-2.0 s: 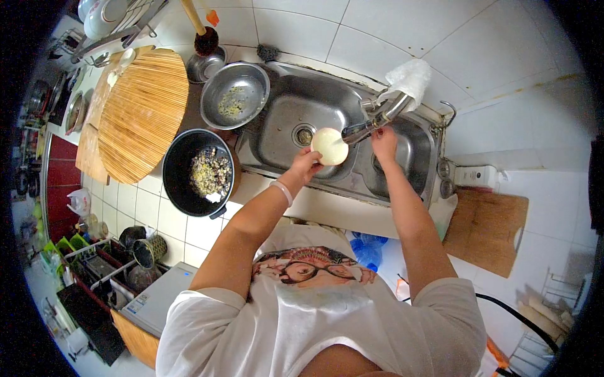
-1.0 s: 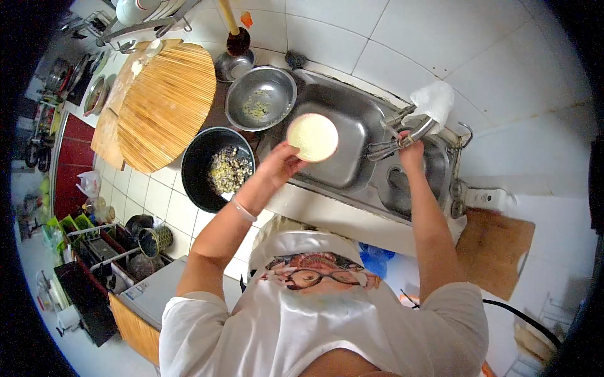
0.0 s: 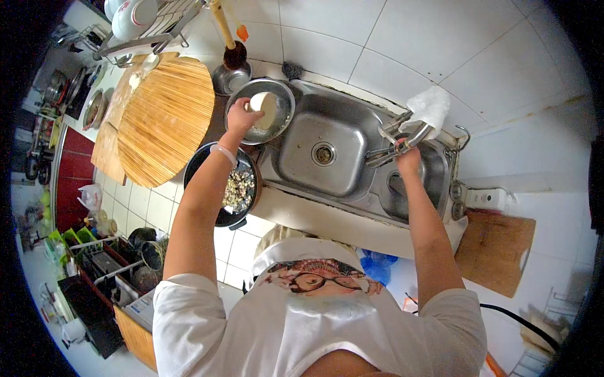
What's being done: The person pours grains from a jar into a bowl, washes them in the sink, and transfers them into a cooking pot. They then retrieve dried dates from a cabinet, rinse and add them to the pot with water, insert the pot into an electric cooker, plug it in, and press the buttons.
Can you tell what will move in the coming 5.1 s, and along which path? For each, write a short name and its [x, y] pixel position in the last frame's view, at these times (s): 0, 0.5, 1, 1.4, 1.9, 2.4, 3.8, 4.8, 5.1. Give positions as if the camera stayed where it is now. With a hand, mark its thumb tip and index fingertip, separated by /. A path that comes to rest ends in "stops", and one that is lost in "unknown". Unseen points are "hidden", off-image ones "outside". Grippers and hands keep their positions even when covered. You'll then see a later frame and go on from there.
small cream ceramic bowl: [263, 109] [325, 134] [354, 163] [350, 167] [349, 166] [354, 167] [258, 110] [259, 107] [284, 120]
left hand: [260, 114]/[249, 101] [317, 140]/[309, 125] [343, 169]/[343, 166] [340, 172]/[340, 167] [341, 175]/[339, 171] [347, 176]/[345, 174] [249, 115]/[248, 118] [254, 113]/[242, 108] [265, 130]/[272, 127]
right hand: [396, 144]/[400, 143] [396, 142]/[398, 141] [388, 143]/[388, 142] [388, 145]/[389, 144] [387, 148]/[388, 143] [388, 147]/[387, 142] [405, 149]/[411, 141] [388, 176]/[390, 174] [331, 166]/[333, 151]

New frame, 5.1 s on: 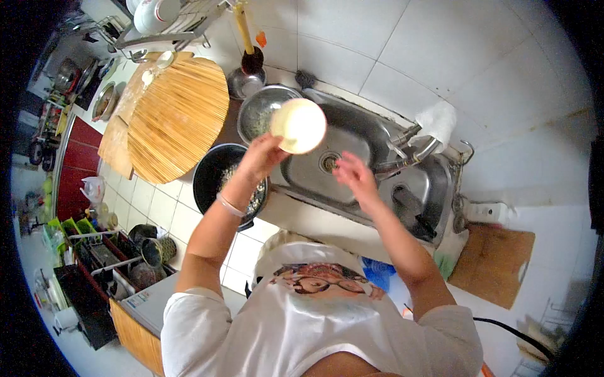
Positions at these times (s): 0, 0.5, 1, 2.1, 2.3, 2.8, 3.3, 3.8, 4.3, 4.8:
small cream ceramic bowl: [298, 126] [325, 141] [363, 172] [359, 175] [365, 176] [363, 173] [328, 151] [273, 115] [286, 118] [276, 51]
left hand: [280, 135]/[287, 133] [307, 147]/[311, 141] [353, 175]/[353, 171] [352, 181]/[351, 177] [358, 181]/[357, 178] [356, 179]/[353, 177] [315, 160]/[317, 156] [266, 114]/[261, 107] [275, 135]/[275, 109] [215, 65]/[240, 61]
right hand: [341, 174]/[343, 159] [343, 178]/[344, 169] [400, 166]/[398, 153] [396, 163]/[394, 153] [395, 162]/[394, 153] [398, 156]/[396, 153] [409, 164]/[411, 162] [379, 185]/[380, 182] [338, 175]/[340, 167] [229, 93]/[251, 5]

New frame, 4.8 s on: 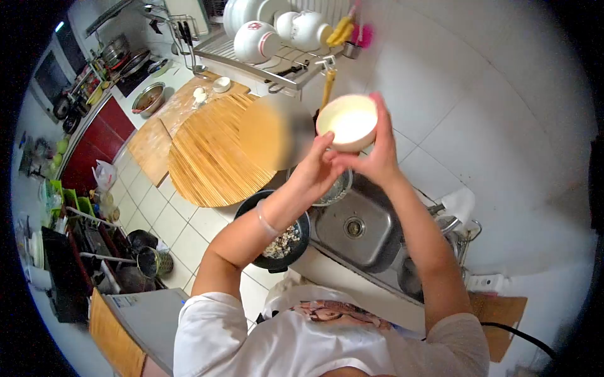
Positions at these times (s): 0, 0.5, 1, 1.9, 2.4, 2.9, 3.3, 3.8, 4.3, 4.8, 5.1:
small cream ceramic bowl: [347, 123] [288, 45] [276, 50] [277, 58] stops
steel basin with blue outside: [330, 186] [330, 186] [330, 186] [321, 175] [341, 176] [313, 189] [271, 200] [260, 204] [259, 208] [262, 222] [261, 223]
left hand: [328, 130]/[338, 131] [298, 153]/[304, 149] [290, 172]/[295, 169] [303, 170]/[292, 178] [314, 163]/[307, 165] [277, 169]/[278, 169] [231, 190]/[230, 186] [221, 199]/[220, 197] [222, 218]/[218, 215] [229, 256]/[225, 257] [232, 260]/[227, 263]
right hand: [336, 159]/[375, 96] [270, 50]/[286, 18] [257, 51]/[283, 23] [349, 164]/[351, 165] [373, 175]/[375, 175] [350, 189]/[349, 189] [307, 196]/[308, 197] [295, 200]/[296, 198] [295, 201]/[297, 199] [304, 204]/[299, 199] [304, 202]/[295, 196]

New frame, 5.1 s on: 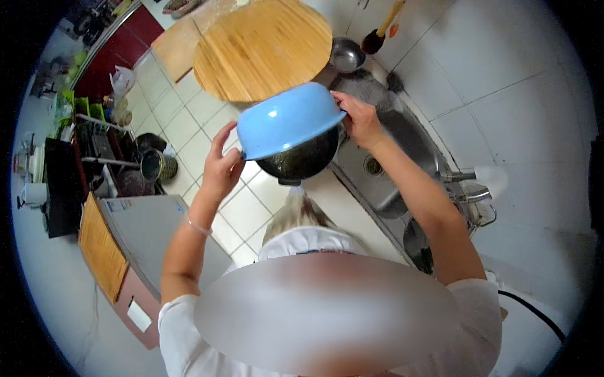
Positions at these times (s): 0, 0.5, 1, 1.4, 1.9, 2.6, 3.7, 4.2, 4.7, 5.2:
steel basin with blue outside: [290, 120] [300, 105] [383, 154] [408, 188] [412, 194] [366, 126] [357, 95] [382, 123] [371, 95] [361, 61]
small steel bowl: [346, 56] [346, 56] [346, 56] [346, 56] [346, 56] [346, 56] [346, 56] [346, 56] [349, 53] [368, 50]
left hand: [243, 157]/[236, 160] [256, 124]/[252, 125] [343, 146]/[341, 145] [383, 173]/[379, 175] [385, 183]/[382, 181] [318, 128]/[320, 127] [306, 113]/[308, 111] [358, 118]/[353, 125] [354, 99]/[350, 106] [348, 70]/[353, 75]
right hand: [344, 110]/[336, 100] [347, 85]/[354, 80] [510, 193]/[508, 191] [446, 188]/[445, 189] [440, 185]/[438, 186] [443, 200]/[447, 203] [441, 199]/[442, 202] [396, 73]/[392, 72] [367, 57]/[369, 61] [388, 57]/[387, 60]

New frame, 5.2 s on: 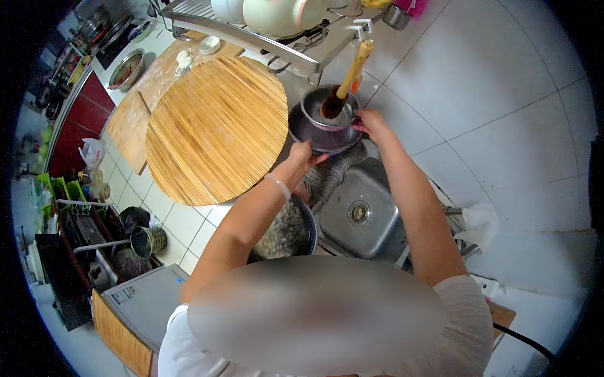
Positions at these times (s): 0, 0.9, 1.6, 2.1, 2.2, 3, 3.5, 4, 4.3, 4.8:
small steel bowl: [329, 107] [312, 121] stops
left hand: [311, 139]/[318, 141] [237, 239]/[230, 233] [228, 242]/[220, 231] [336, 328]/[326, 326] [378, 370]/[355, 362] unknown
right hand: [354, 110]/[352, 113] [317, 188]/[319, 186] [408, 227]/[413, 221] unknown

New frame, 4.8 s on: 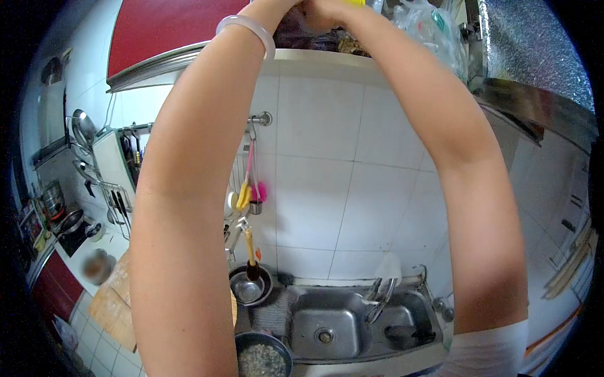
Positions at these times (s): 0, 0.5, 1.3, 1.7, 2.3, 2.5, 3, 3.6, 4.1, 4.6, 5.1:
red cabinet door: [536, 68] [536, 68] [536, 68] [536, 68] [536, 68] [536, 68] [549, 65] [371, 15] [370, 26] hidden hidden
yellow plastic wrap roll: [353, 3] [337, 11] [337, 11] [337, 11] [337, 11] [337, 11] [354, 26] hidden hidden hidden hidden
clear plastic bag of dates: [304, 30] [289, 37] [270, 37] [283, 19] [323, 35] [322, 39] hidden hidden hidden hidden hidden
handful of dried red dates: hidden hidden hidden hidden hidden [487, 166] [560, 159] [424, 100] [397, 62] [334, 248] [353, 321]
left hand: outside outside outside [311, 60]/[311, 48] [324, 30]/[307, 36] [318, 35]/[299, 36] [328, 25]/[298, 13] [317, 15]/outside [324, 78]/[314, 45] [327, 227]/[347, 228] [344, 312]/[352, 307]
right hand: [281, 11]/[284, 10] [281, 27]/[284, 27] [271, 30]/[273, 30] [292, 16]/[288, 15] [383, 3]/outside [489, 156]/[490, 129] [565, 140]/[563, 131] [413, 90]/[405, 63] [387, 57]/[383, 38] [329, 247]/[330, 234] [354, 308]/[354, 304]

